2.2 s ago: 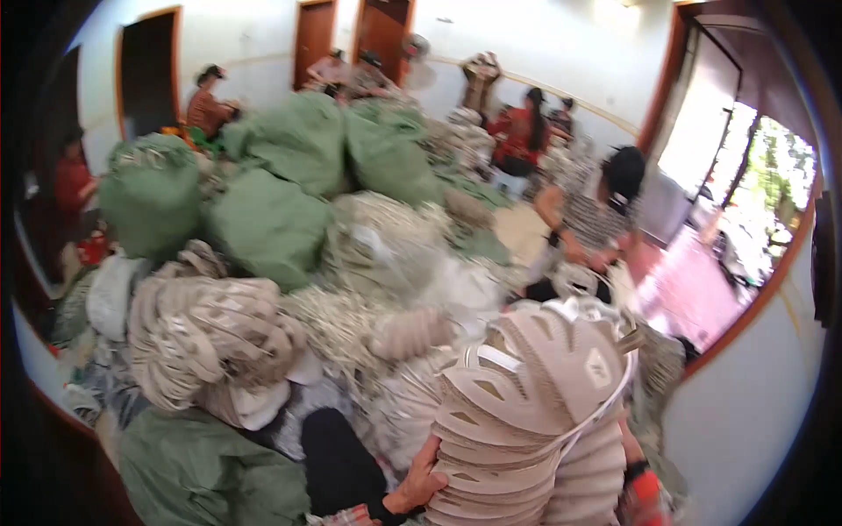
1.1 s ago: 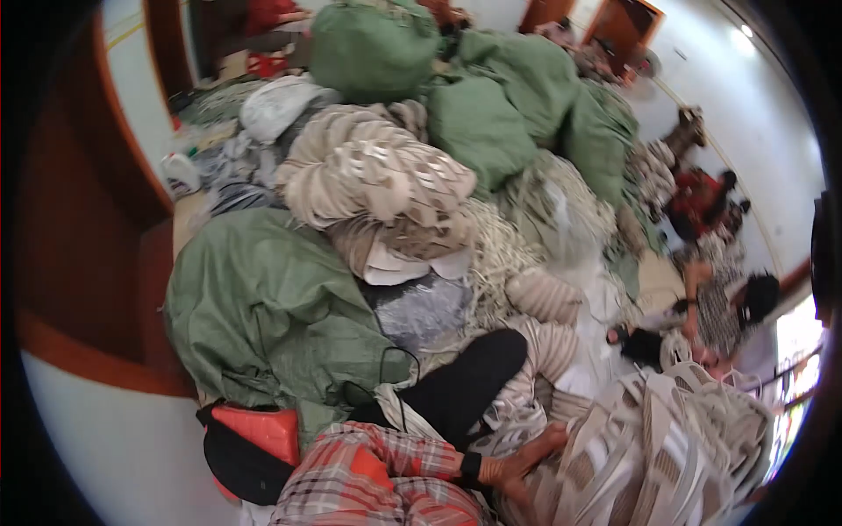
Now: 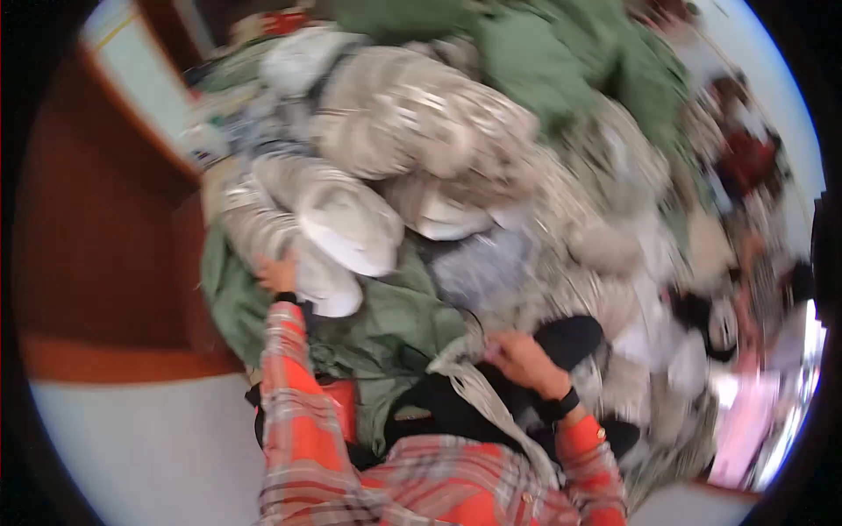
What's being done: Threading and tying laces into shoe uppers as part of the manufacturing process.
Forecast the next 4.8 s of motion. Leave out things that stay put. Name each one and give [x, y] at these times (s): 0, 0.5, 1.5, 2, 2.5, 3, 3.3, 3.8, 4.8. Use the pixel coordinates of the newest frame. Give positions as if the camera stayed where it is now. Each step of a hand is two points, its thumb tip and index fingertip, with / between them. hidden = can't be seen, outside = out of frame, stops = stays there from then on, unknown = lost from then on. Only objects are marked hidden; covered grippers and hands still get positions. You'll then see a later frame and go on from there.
blue cloth: hidden outside [396, 501] [387, 525] outside outside outside outside outside
tied bundle of beige shoe uppers: hidden hidden [478, 509] [478, 509] [478, 509] [478, 509] [478, 509] [478, 509] [435, 516]
left hand: [281, 256]/[246, 260] [530, 335]/[544, 324] [552, 362]/[546, 359] [541, 381]/[535, 380] [571, 351]/[580, 339] [563, 334]/[570, 326] [570, 324]/[572, 318] [567, 321]/[567, 319] [559, 311]/[557, 312]
right hand: [484, 352]/[484, 334] [590, 449]/[595, 439] outside outside outside outside unknown

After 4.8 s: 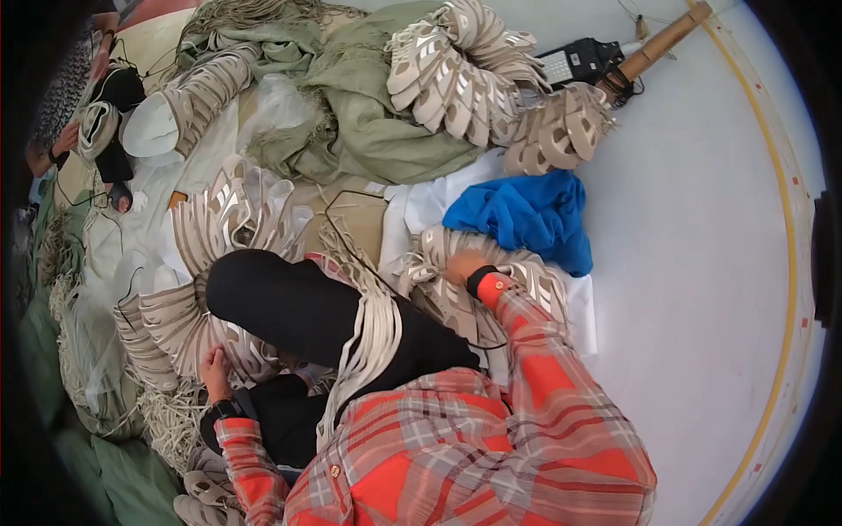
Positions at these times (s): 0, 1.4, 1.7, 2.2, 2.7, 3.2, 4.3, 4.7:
tied bundle of beige shoe uppers: [480, 283] [482, 284] [517, 266] [594, 95] [140, 245] [186, 294] [183, 287] [196, 345]
left hand: [218, 347]/[220, 342] [226, 357]/[231, 354] [228, 345]/[231, 342] [232, 329]/[235, 328] [226, 348]/[213, 342] [268, 326]/[270, 327] [278, 360]/[280, 362] [154, 380]/[135, 374]
right hand: [438, 274]/[454, 269] [436, 265]/[435, 267] [576, 240]/[575, 244] unknown

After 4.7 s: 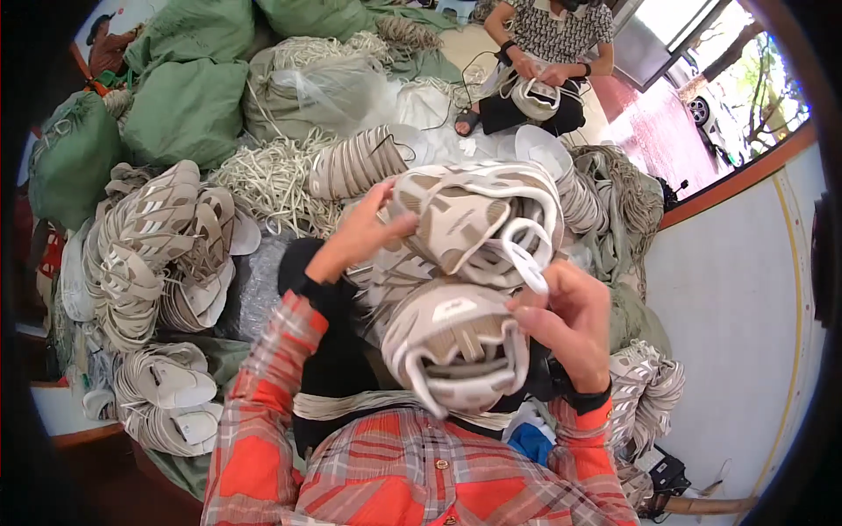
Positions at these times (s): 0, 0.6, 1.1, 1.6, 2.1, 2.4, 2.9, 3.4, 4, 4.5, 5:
tied bundle of beige shoe uppers: [467, 283] [420, 282] [403, 257] [396, 280] [403, 288] [399, 297] [427, 295] [429, 299] [404, 303] [421, 284] [437, 308]
left hand: [407, 215]/[392, 179] [366, 223]/[392, 221] [335, 228]/[360, 220] [389, 248]/[403, 262] [433, 287]/[441, 289] [430, 298]/[437, 297] [441, 303]/[448, 300] [430, 282]/[445, 287] [422, 248]/[428, 249] [401, 239]/[403, 219] [425, 322]/[432, 248]
right hand: [515, 308]/[533, 306] [473, 228]/[471, 208] [460, 253]/[456, 251] [455, 292]/[448, 271] [431, 266]/[427, 265] [422, 287]/[419, 283] [448, 314]/[434, 303] [457, 321]/[443, 332] [473, 303]/[453, 329] [458, 296]/[453, 295] [466, 288]/[440, 256]

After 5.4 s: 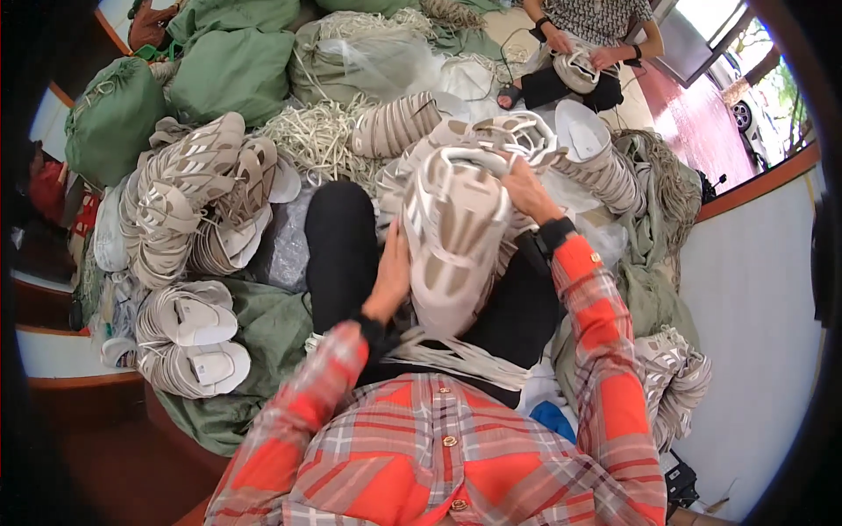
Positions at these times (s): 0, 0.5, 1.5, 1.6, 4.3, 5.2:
tied bundle of beige shoe uppers: [458, 224] [454, 231] [445, 239] [449, 240] [454, 226] [454, 226]
cream shoelace: hidden hidden hidden hidden [434, 331] [312, 272]
left hand: [400, 246]/[395, 225] [464, 275]/[411, 213] [419, 235]/[421, 209] [422, 244]/[427, 207] [196, 268]/[192, 268] [225, 241]/[226, 227]
right hand: [488, 179]/[477, 156] [469, 207]/[456, 182] [467, 224]/[475, 205] [470, 236]/[487, 212] [624, 321]/[621, 317] [579, 303]/[575, 298]

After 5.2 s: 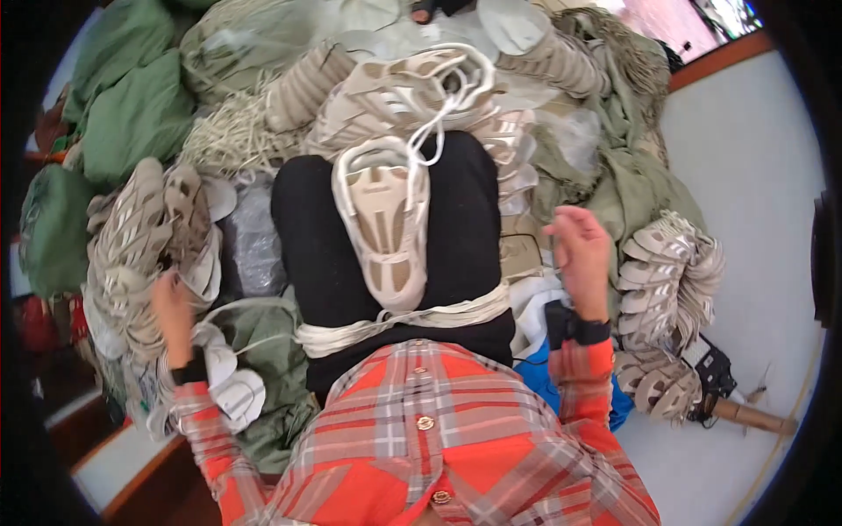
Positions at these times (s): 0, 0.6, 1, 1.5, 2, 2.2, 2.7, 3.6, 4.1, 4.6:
cream shoelace: [250, 305] [392, 293] [388, 266] [383, 262] [383, 261] [387, 260] [386, 256] [326, 284] [365, 268] [398, 251]
left hand: [175, 302]/[170, 289] [388, 295]/[389, 286] [369, 273]/[365, 260] [365, 269]/[363, 254] [365, 271]/[364, 256] [365, 270]/[364, 256] [373, 260]/[372, 242] [69, 353]/[58, 336] [240, 224]/[265, 222] [334, 241]/[340, 246]
right hand: [552, 219]/[546, 213] [403, 296]/[401, 281] [403, 270]/[404, 266] [402, 259]/[405, 255] [403, 262]/[403, 253] [409, 264]/[410, 258] [396, 259]/[395, 251] [690, 230]/[689, 213] [487, 257]/[473, 242] [600, 185]/[569, 147]

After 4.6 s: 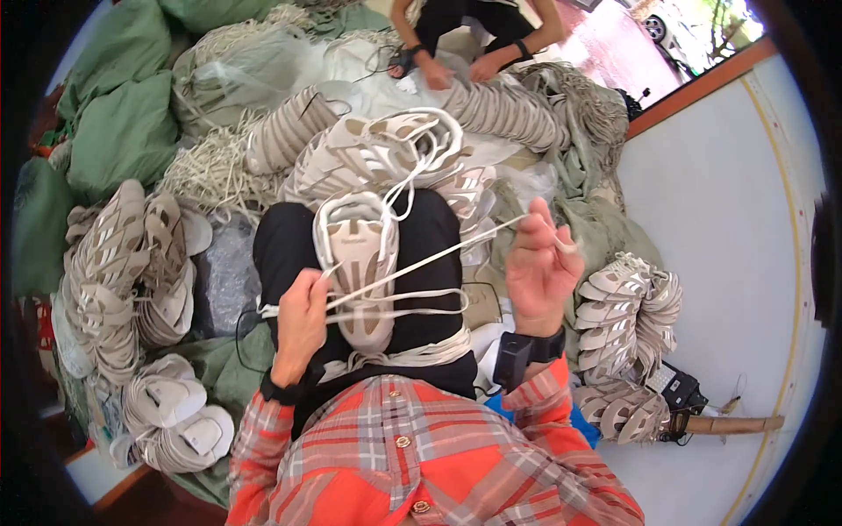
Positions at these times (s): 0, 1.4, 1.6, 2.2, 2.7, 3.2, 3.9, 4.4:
cream shoelace: [382, 292] [364, 314] [349, 364] [356, 334] [385, 279] [328, 338] [378, 300] [380, 301]
left hand: [322, 279]/[326, 284] [357, 301]/[366, 283] [238, 293]/[230, 283] [359, 300]/[358, 297] [365, 304]/[362, 294] [148, 343]/[152, 354] [369, 296]/[378, 290] [371, 286]/[366, 291]
right hand: [558, 241]/[532, 210] [384, 269]/[383, 270] [288, 412]/[277, 386] outside/[210, 482] unknown

